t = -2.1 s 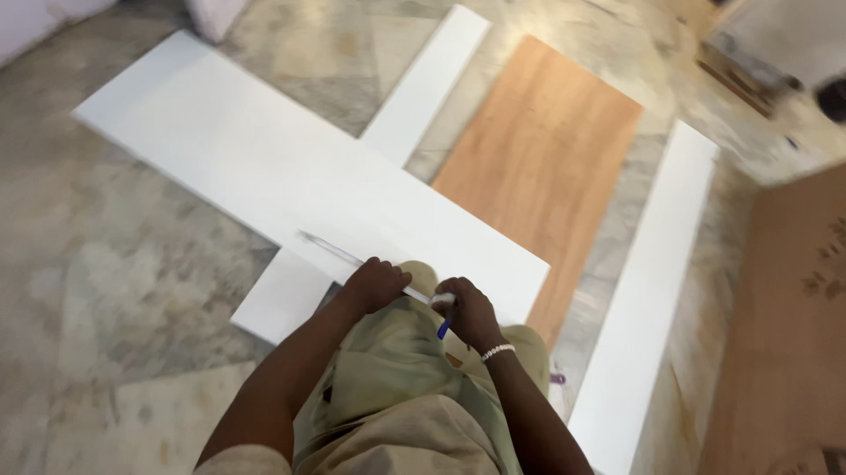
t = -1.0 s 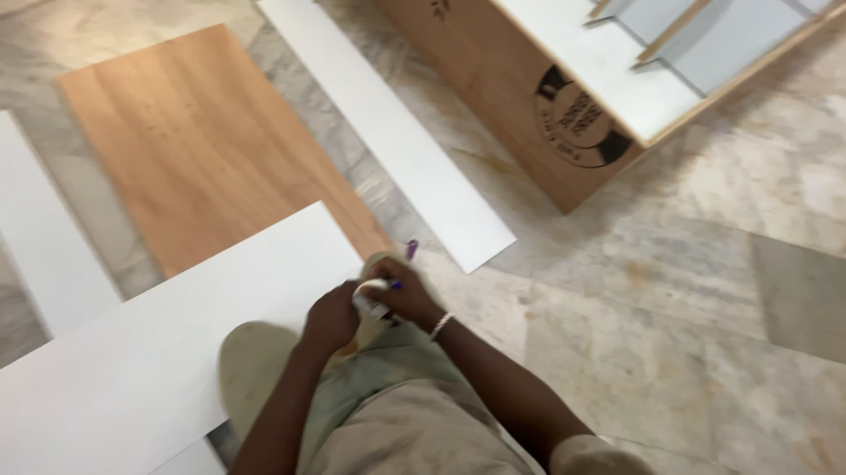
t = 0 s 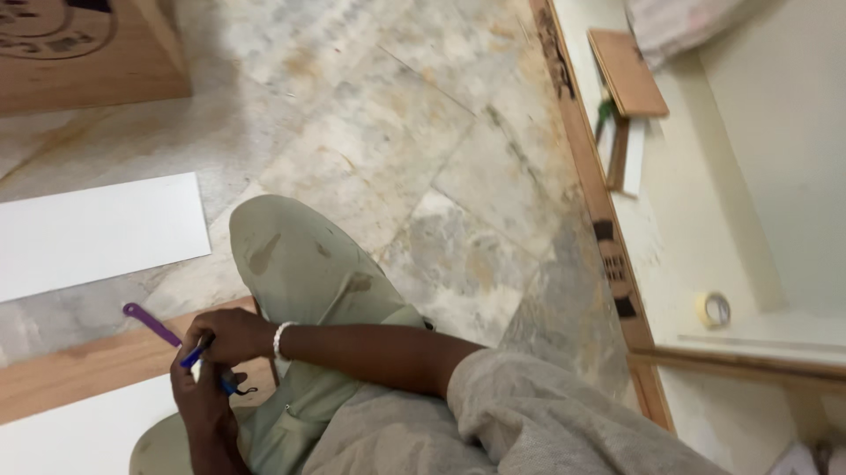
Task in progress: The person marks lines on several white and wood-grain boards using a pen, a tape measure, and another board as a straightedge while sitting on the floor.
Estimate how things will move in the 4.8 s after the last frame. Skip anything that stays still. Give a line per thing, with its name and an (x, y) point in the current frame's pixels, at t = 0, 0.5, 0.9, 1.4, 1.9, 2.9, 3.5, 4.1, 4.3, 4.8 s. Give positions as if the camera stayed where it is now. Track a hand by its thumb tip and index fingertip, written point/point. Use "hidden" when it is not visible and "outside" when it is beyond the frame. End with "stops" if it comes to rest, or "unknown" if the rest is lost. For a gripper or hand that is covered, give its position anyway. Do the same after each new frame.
white and blue tape measure: (221, 375) (267, 393) (319, 364) (302, 329) (298, 324) (215, 253) (551, 223) (608, 233) (614, 253) (553, 258)
black pen with blue cap: (198, 350) (227, 375) (287, 337) (306, 306) (318, 310) (227, 246) (706, 144) (769, 175) (727, 139) (744, 244)
short narrow white laminated strip: (634, 152) (634, 152) (634, 152) (634, 152) (634, 152) (634, 152) (634, 152) (634, 152) (711, 74) (706, 146)
left hand: (212, 349)/(207, 329) (260, 366)/(259, 359) (310, 344)/(294, 327) (309, 304)/(291, 303) (288, 303)/(292, 304) (221, 219)/(226, 191) (575, 220)/(576, 210) (633, 230)/(628, 229) (636, 254)/(631, 251) (570, 256)/(572, 252)
right hand: (203, 356)/(192, 347) (233, 385)/(249, 369) (275, 358)/(275, 349) (277, 326)/(289, 325) (306, 322)/(291, 311) (173, 255)/(192, 220) (686, 179)/(718, 143) (757, 191)/(769, 180) (731, 152)/(744, 126) (712, 283)/(798, 240)

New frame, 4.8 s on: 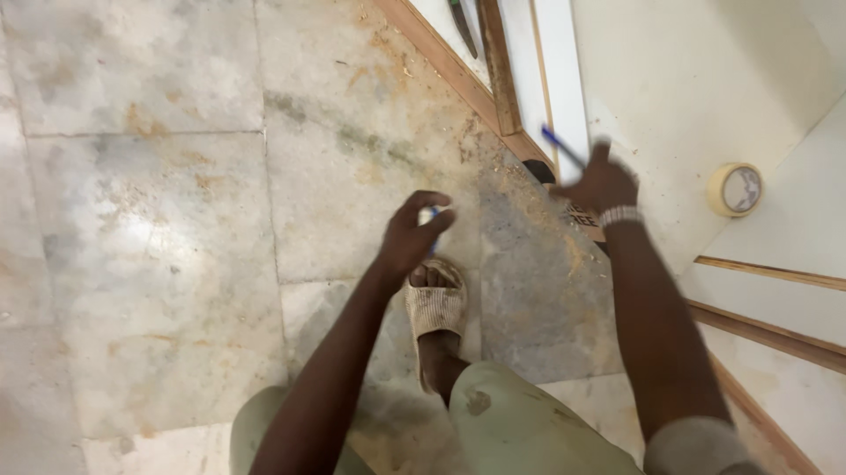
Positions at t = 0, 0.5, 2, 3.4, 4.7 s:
white and blue tape measure: (431, 218) (430, 283) outside outside outside
black pen with blue cap: (571, 154) hidden outside outside hidden
short narrow white laminated strip: (562, 73) hidden outside outside outside
left hand: (451, 214)/(447, 204) (459, 349)/(453, 330) outside outside outside
right hand: (553, 195)/(606, 145) (448, 256)/(449, 210) outside outside outside

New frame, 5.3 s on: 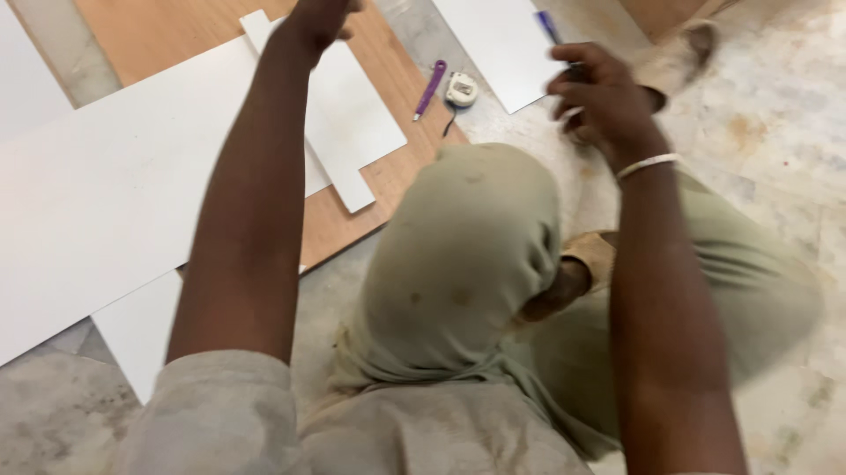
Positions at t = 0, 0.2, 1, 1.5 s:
black pen with blue cap: (559, 46) (593, 21) (523, 99) (508, 68)
short narrow white laminated strip: (313, 119) (321, 105) (343, 63) (328, 68)
right hand: (558, 87)/(554, 54) (564, 75)/(569, 24) (499, 121)/(511, 105) (356, 130)/(381, 98)

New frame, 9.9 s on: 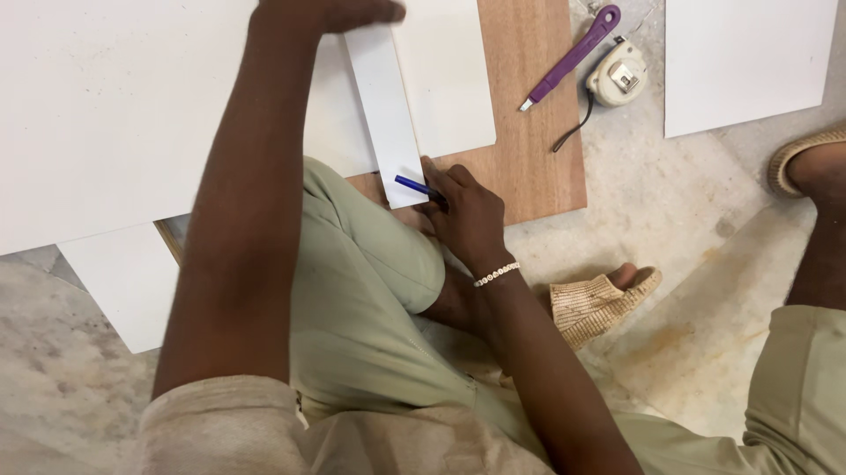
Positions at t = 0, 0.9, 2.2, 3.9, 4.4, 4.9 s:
black pen with blue cap: (430, 193) outside (425, 5) (451, 73) (441, 4) outside
short narrow white laminated strip: (374, 59) (359, 19) (368, 30) hidden (383, 29) (390, 38)
right hand: (427, 206)/(424, 159) outside outside (432, 75)/(429, 52) (427, 4)/(427, 19) outside

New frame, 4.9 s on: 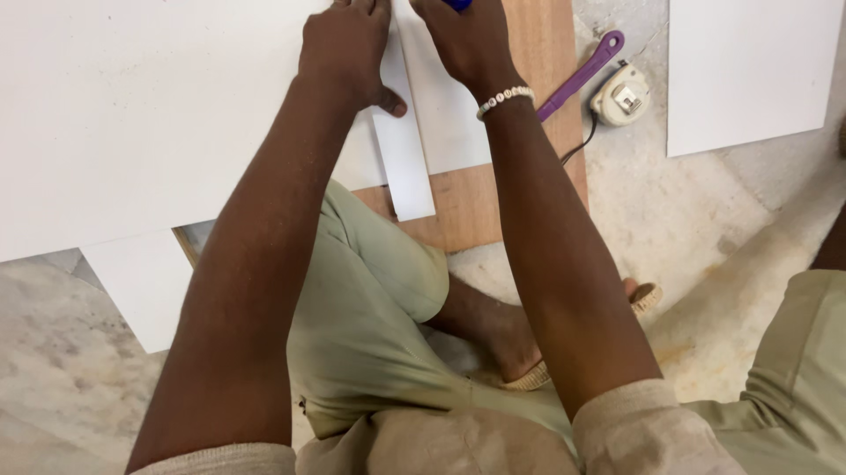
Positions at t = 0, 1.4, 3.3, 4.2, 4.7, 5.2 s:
white and blue tape measure: (620, 96) (620, 96) (620, 96) (632, 47) (547, 88) (513, 101)
black pen with blue cap: (449, 3) (446, 81) (551, 133) (671, 8) (621, 33) (564, 44)
short narrow white laminated strip: (391, 63) (390, 62) (379, 39) outside outside outside
left hand: (394, 114)/(377, 8) (398, 92)/(371, 33) (409, 72)/outside unknown
right hand: outside/(435, 15) (429, 80)/(425, 69) (522, 130)/(530, 112) (611, 78)/(676, 8) (528, 102)/(582, 45) (533, 83)/(516, 66)

